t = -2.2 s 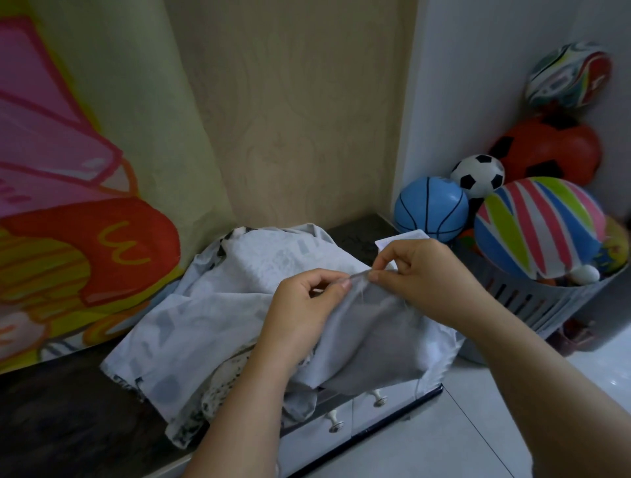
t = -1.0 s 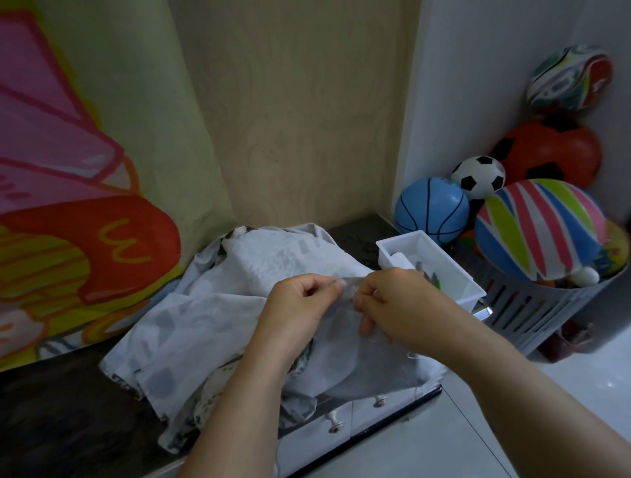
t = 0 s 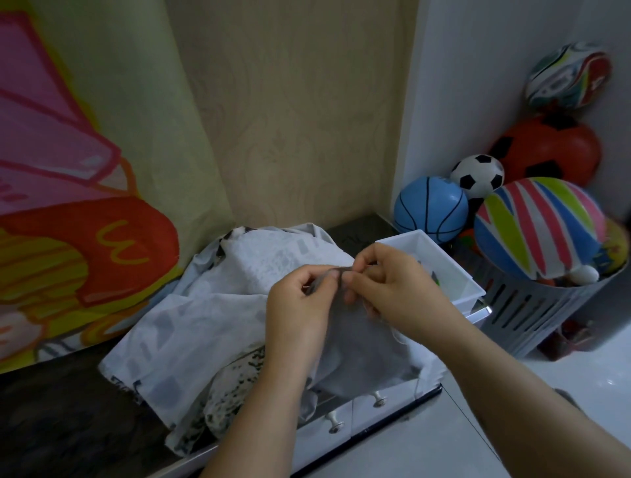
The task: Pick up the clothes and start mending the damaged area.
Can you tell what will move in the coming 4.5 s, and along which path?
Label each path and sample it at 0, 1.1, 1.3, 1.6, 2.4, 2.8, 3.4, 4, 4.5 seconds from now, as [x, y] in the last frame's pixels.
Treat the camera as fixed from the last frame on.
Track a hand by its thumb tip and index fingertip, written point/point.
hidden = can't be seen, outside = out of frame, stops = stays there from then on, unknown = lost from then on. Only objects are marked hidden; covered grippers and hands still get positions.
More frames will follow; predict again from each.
sewing needle with white thread: [343, 278] [357, 273] [360, 269] [434, 220] [422, 221] [387, 279] [424, 213] [361, 246] [362, 277]
left hand: [335, 269]/[350, 270] [354, 277]/[365, 276] [357, 279]/[369, 278] [352, 283]/[361, 290] [359, 290]/[360, 306] [357, 287]/[361, 301] [346, 289]/[354, 305] [348, 284]/[355, 297] [350, 296]/[354, 295]
right hand: [340, 270]/[348, 274] [359, 253]/[362, 279] [353, 267]/[349, 286] [425, 215]/[411, 219] [419, 226]/[409, 225] [382, 267]/[377, 285] [420, 222]/[406, 224] [365, 248]/[364, 261] [371, 274]/[358, 280]

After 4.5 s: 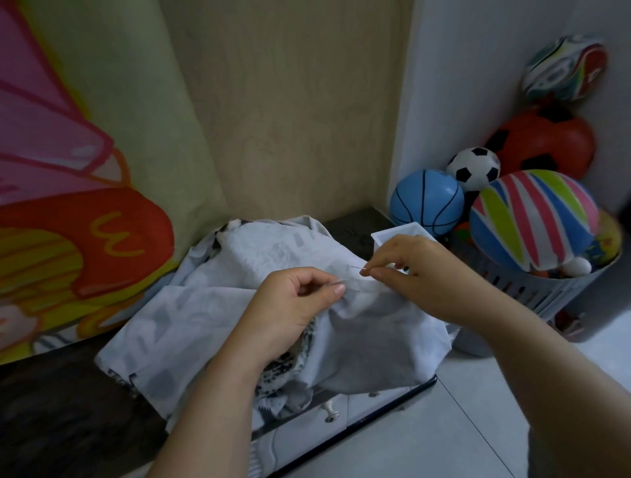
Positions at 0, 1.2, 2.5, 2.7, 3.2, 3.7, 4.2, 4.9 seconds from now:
sewing needle with white thread: [357, 268] [345, 273] [380, 211] [371, 271] [342, 280] [372, 227] [359, 258] hidden
left hand: [345, 286]/[349, 285] [340, 276]/[347, 277] [333, 273]/[340, 281] [327, 271]/[335, 279] [333, 272]/[340, 278] [318, 269]/[323, 275] [328, 266]/[333, 268] [330, 285]/[343, 279]
right hand: [366, 265]/[353, 272] [353, 284]/[340, 272] [378, 213]/[385, 224] [362, 272]/[360, 286] [329, 278]/[343, 285] [367, 229]/[399, 249] [349, 265]/[348, 251] [351, 279]/[357, 272]

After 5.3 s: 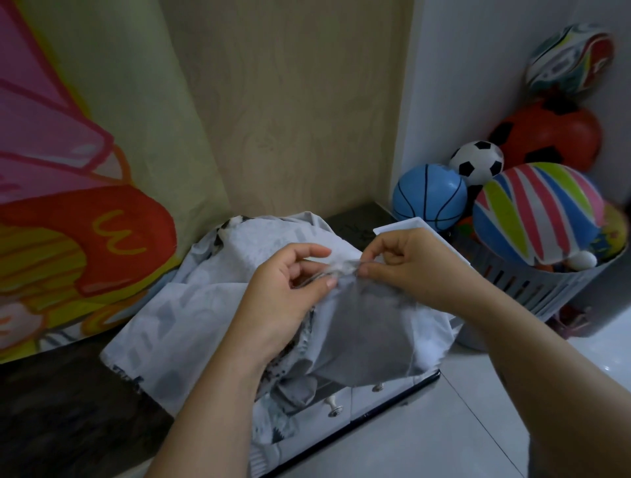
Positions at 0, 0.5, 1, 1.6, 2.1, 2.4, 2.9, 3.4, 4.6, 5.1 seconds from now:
sewing needle with white thread: hidden hidden hidden hidden hidden hidden [368, 249] hidden [387, 234] [350, 283]
left hand: [336, 274]/[337, 250] [317, 268]/[331, 265] [350, 273]/[329, 283] [317, 272]/[322, 279] [320, 297]/[328, 310] [319, 292]/[321, 285] [356, 293]/[333, 283] [344, 276]/[341, 287] [349, 274]/[357, 280] [335, 271]/[343, 277]
right hand: [351, 265]/[359, 268] [354, 267]/[360, 269] [351, 257]/[358, 258] [352, 254]/[360, 258] [353, 286]/[361, 285] [355, 274]/[359, 274] [355, 263]/[362, 265] [350, 270]/[359, 270] [382, 236]/[377, 233] [348, 290]/[349, 303]

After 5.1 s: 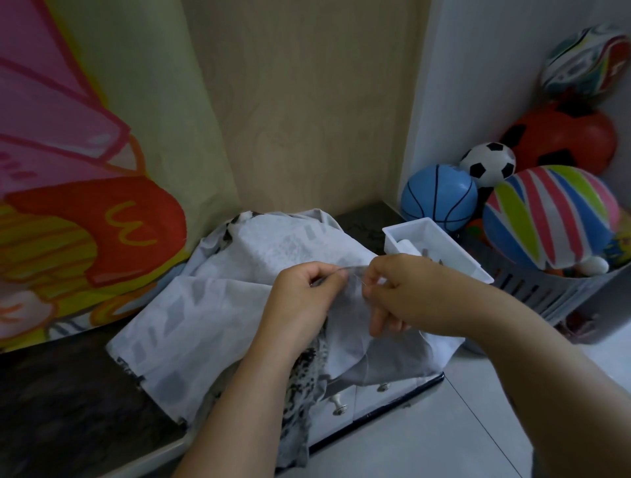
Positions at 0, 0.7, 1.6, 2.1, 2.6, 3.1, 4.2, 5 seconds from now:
sewing needle with white thread: [362, 279] [362, 281] [345, 271] [366, 245] [390, 206] [402, 191] [439, 204] [366, 251]
left hand: [347, 267]/[355, 273] [346, 269]/[354, 274] [331, 252]/[341, 254] [357, 262]/[365, 264] [357, 273]/[363, 282] [353, 275]/[359, 285] [349, 276]/[356, 286] [363, 287]/[365, 292]
right hand: [360, 286]/[361, 299] [364, 285]/[367, 304] [346, 274]/[343, 277] [358, 247]/[355, 268] [393, 210]/[386, 224] [404, 203]/[395, 209] [438, 209]/[422, 209] [365, 249]/[367, 258]

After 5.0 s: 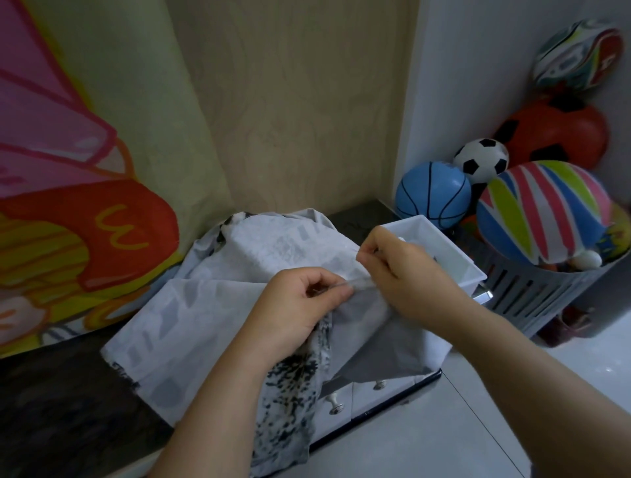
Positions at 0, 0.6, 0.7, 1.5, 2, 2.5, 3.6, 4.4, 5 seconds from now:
sewing needle with white thread: [357, 250] [368, 282] [369, 282] [357, 284] [355, 284] [344, 281] [412, 191] [379, 202] [342, 278]
left hand: [354, 286]/[356, 292] [351, 287]/[359, 289] [352, 286]/[357, 291] [344, 291]/[347, 294] [344, 293]/[347, 296] [340, 299]/[346, 304] [334, 268]/[338, 275] [327, 274]/[333, 283] [333, 272]/[338, 279]
right hand: [355, 248]/[358, 257] [371, 283]/[365, 287] [373, 282]/[364, 286] [366, 274]/[353, 283] [367, 275]/[351, 282] [361, 276]/[341, 282] [408, 201]/[414, 199] [371, 207]/[399, 227] [339, 271]/[349, 279]

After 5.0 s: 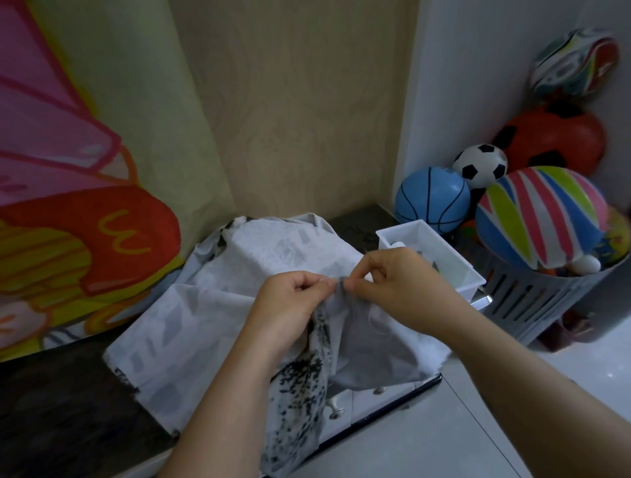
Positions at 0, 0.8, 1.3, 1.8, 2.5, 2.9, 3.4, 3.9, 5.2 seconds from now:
sewing needle with white thread: [343, 283] hidden hidden hidden hidden [354, 284] [359, 289] [358, 288] [391, 225]
left hand: [334, 277]/[339, 283] [342, 282]/[346, 286] [327, 280]/[342, 281] [327, 263]/[338, 270] [358, 277]/[367, 285] [344, 275]/[354, 282] [342, 274]/[348, 285] [346, 274]/[349, 287] [358, 278]/[359, 293]
right hand: [340, 276]/[349, 284] [348, 281]/[344, 271] [364, 282]/[378, 284] [365, 259]/[376, 258] [373, 276]/[383, 275] [364, 289]/[359, 299] [366, 286]/[357, 295] [360, 288]/[354, 294] [396, 222]/[383, 226]

